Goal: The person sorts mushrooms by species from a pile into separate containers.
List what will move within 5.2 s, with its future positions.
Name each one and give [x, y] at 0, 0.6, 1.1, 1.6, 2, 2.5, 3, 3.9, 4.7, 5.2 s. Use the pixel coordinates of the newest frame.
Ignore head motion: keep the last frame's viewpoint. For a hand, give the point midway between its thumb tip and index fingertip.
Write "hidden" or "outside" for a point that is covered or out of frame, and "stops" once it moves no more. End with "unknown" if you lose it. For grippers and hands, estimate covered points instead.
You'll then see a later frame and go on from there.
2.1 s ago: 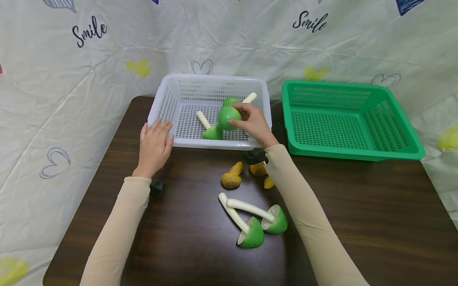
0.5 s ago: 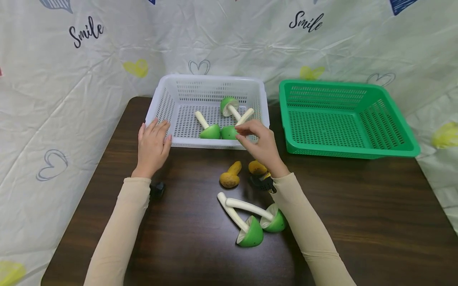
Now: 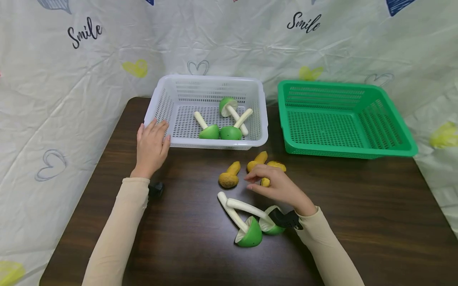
green-capped mushroom with white stem: [263, 215] [262, 223] [260, 229] [262, 225] [264, 218] [267, 207] [267, 199] [263, 187] [259, 171] [257, 157]
green-capped mushroom with white stem: [243, 226] [244, 227] [247, 230] [246, 227] [246, 227] [252, 231] [256, 231] stops
right hand: [253, 185] [255, 210] [255, 227] [260, 229] [263, 219] [268, 203] [269, 195] [266, 182] [262, 166] [262, 151]

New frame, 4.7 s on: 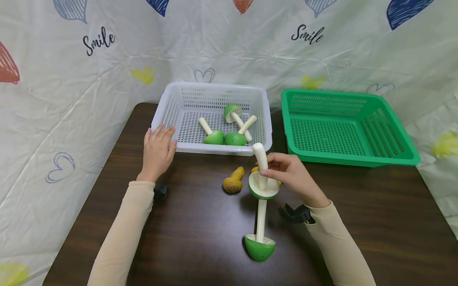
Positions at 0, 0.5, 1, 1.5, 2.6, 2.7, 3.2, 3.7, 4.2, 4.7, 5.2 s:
green-capped mushroom with white stem: [263, 176] [262, 162] [259, 152] [254, 126] [248, 130] stops
right hand: [266, 171] [266, 156] [262, 144] [260, 117] [255, 117] [256, 118] [255, 121] [262, 128] [275, 157] [278, 183] [274, 207]

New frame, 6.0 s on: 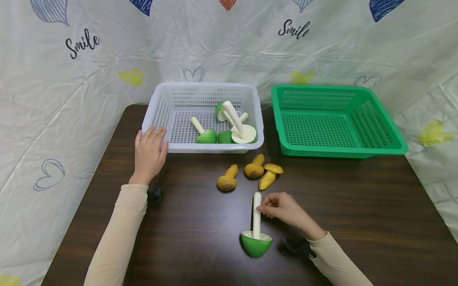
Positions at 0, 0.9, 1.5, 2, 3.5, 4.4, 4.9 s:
green-capped mushroom with white stem: [256, 231] [252, 230] [258, 224] [257, 215] [236, 165] [225, 138] [222, 130]
right hand: [267, 212] [261, 215] [260, 211] [263, 203] [243, 155] [234, 127] [230, 119]

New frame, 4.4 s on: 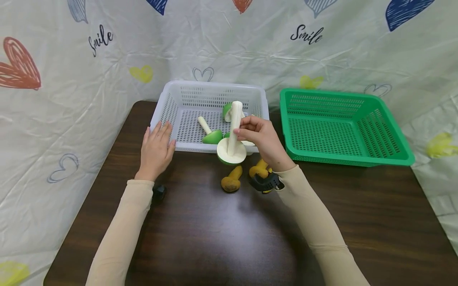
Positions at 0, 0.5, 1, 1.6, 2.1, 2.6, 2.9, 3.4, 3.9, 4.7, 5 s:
green-capped mushroom with white stem: [233, 140] [230, 132] [228, 128] [226, 123] [223, 125] [205, 133] stops
left hand: [178, 133] [172, 132] [166, 130] stops
right hand: [242, 129] [238, 121] [236, 119] [233, 114] [233, 114] [234, 115] [235, 115] [239, 117] [245, 136] [245, 175] [242, 179]

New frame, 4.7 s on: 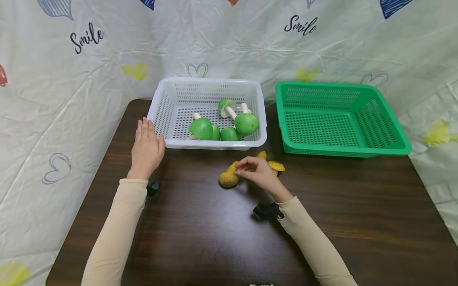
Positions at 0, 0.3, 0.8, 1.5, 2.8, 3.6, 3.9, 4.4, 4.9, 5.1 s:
small yellow-brown mushroom: [229, 176] [229, 176] [228, 176] [228, 177] [230, 175] [240, 170] [249, 167] [273, 157] [297, 142] [300, 135]
right hand: [242, 170] [239, 175] [233, 178] [233, 181] [235, 180] [246, 177] [256, 174] [281, 165] [305, 151] [309, 142]

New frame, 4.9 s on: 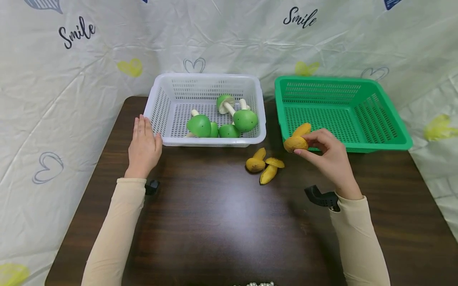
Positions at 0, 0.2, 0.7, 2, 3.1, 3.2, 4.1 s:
small yellow-brown mushroom: [298, 139] [300, 132] [304, 123] [303, 122] [298, 133] stops
right hand: [305, 148] [309, 139] [313, 126] [309, 124] [310, 126] [310, 126] [301, 146]

